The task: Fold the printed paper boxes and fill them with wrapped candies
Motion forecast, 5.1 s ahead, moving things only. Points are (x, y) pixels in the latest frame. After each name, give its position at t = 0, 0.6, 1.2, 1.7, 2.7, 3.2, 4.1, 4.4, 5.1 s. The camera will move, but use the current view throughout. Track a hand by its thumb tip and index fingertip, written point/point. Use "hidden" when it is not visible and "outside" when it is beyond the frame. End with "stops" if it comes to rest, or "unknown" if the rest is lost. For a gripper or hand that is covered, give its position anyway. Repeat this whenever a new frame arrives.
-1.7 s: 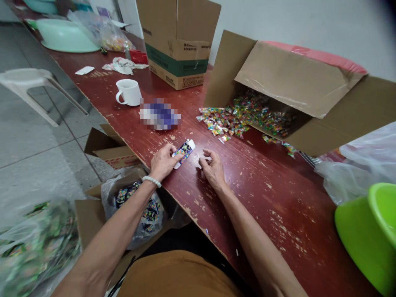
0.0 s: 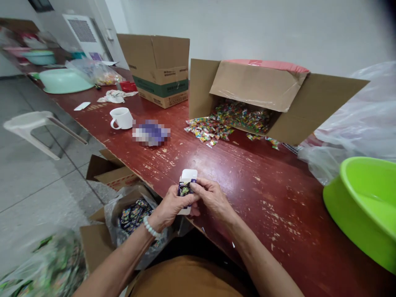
printed purple candy box: (187, 190) (191, 193) (187, 215) (190, 214) (198, 198) (197, 204) (187, 218) (187, 216) (187, 207)
left hand: (203, 197)/(196, 203) (203, 209)/(202, 204) (202, 212)/(201, 217) (206, 218)/(202, 221) (203, 198)/(197, 189) (197, 202)/(192, 186) (186, 192)/(198, 196) (185, 191)/(199, 195) (191, 189)/(192, 183)
right hand: (191, 183)/(183, 187) (200, 195)/(192, 186) (196, 202)/(199, 204) (203, 219)/(189, 194) (204, 191)/(200, 193) (201, 193)/(200, 186) (194, 205)/(194, 209) (189, 202)/(192, 201) (195, 182)/(194, 186)

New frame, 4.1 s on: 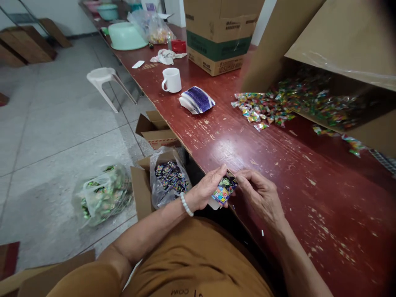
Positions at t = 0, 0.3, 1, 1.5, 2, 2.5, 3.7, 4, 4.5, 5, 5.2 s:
printed purple candy box: (223, 189) (223, 187) (225, 179) (217, 178) (220, 171) (230, 173) (223, 185) (216, 181) hidden hidden hidden
clear packet of colorful candy: hidden hidden hidden hidden (257, 151) (240, 166) hidden hidden hidden hidden hidden
left hand: (231, 165)/(238, 173) (230, 163)/(239, 172) (237, 164)/(235, 159) (212, 179)/(221, 168) (219, 176)/(219, 166) (234, 182)/(238, 177) (229, 162)/(239, 168) (223, 164)/(232, 163) (167, 139)/(165, 135) (194, 92)/(184, 80) (200, 97)/(191, 88)
right hand: (237, 180)/(234, 183) (232, 175)/(233, 176) (240, 158)/(235, 162) (244, 119)/(250, 112) (257, 149)/(257, 147) (246, 161)/(245, 164) (235, 171)/(234, 175) (220, 183)/(220, 171) (232, 174)/(232, 168) (231, 145)/(229, 141) (219, 110)/(218, 102)

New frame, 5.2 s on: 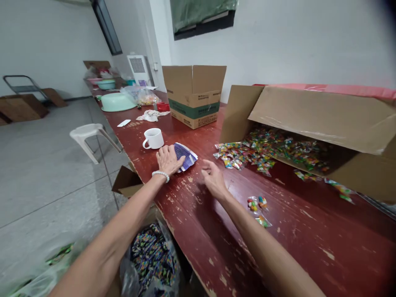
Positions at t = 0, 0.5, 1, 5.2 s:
stack of flat printed boxes: (184, 157) (181, 157) (189, 169) hidden
left hand: (183, 156)/(174, 148) (172, 152)/(170, 145) (186, 169)/(186, 162) unknown
right hand: (203, 171)/(202, 162) (190, 166)/(189, 163) (195, 175)/(197, 179) unknown

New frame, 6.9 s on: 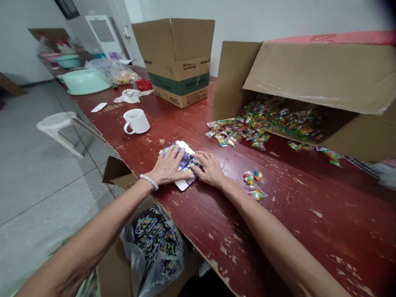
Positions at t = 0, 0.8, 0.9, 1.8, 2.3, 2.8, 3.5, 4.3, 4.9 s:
stack of flat printed boxes: (181, 163) (189, 170) (189, 172) (192, 176) (196, 175) (206, 197) stops
printed purple candy box: hidden hidden hidden hidden hidden (206, 175) (223, 227) (226, 228) (221, 272)
flat printed purple candy box: hidden hidden hidden hidden hidden hidden (232, 257) (222, 252) outside
left hand: (192, 174)/(185, 149) (198, 187)/(197, 163) (198, 186)/(196, 165) (198, 185)/(191, 173) (199, 184)/(192, 173) (202, 184)/(198, 182) (220, 199)/(237, 219) (222, 211)/(232, 220) (229, 269)/(237, 249)
right hand: (192, 166)/(190, 156) (206, 172)/(206, 163) (208, 172)/(207, 166) (206, 180)/(211, 175) (210, 178)/(214, 168) (212, 181)/(215, 167) (242, 202)/(237, 197) (246, 208)/(243, 202) (241, 250)/(241, 210)

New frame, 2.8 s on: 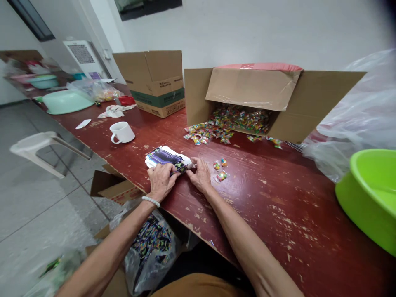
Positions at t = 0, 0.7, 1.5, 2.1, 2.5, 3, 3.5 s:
printed purple candy box: (182, 167) (191, 195) (195, 198) (184, 212) (185, 209) (191, 216) (197, 211)
flat printed purple candy box: hidden (188, 200) (186, 204) (207, 220) stops
left hand: (179, 173)/(176, 172) (189, 178)/(202, 190) (192, 186)/(201, 194) (184, 203)/(195, 200) (196, 207)/(198, 200) (201, 214)/(208, 214) (212, 220)/(209, 195)
right hand: (188, 171)/(190, 160) (201, 175)/(200, 174) (206, 180)/(206, 179) (196, 198)/(199, 179) (193, 207)/(201, 179) (199, 198)/(197, 198) (198, 204)/(196, 203)

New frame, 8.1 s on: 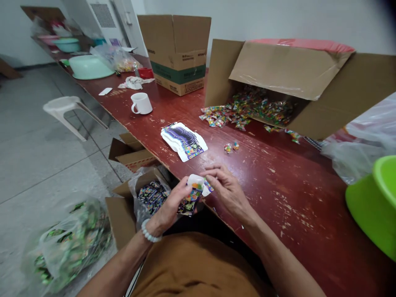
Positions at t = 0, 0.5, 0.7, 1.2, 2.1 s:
left hand: (194, 187)/(201, 185) (194, 186)/(198, 184) (193, 186)/(198, 184) (183, 174)/(202, 175) (177, 174)/(196, 172)
right hand: (204, 179)/(201, 179) (198, 188)/(196, 179) (198, 185)/(195, 179) (193, 187)/(192, 190) (192, 189)/(193, 191)

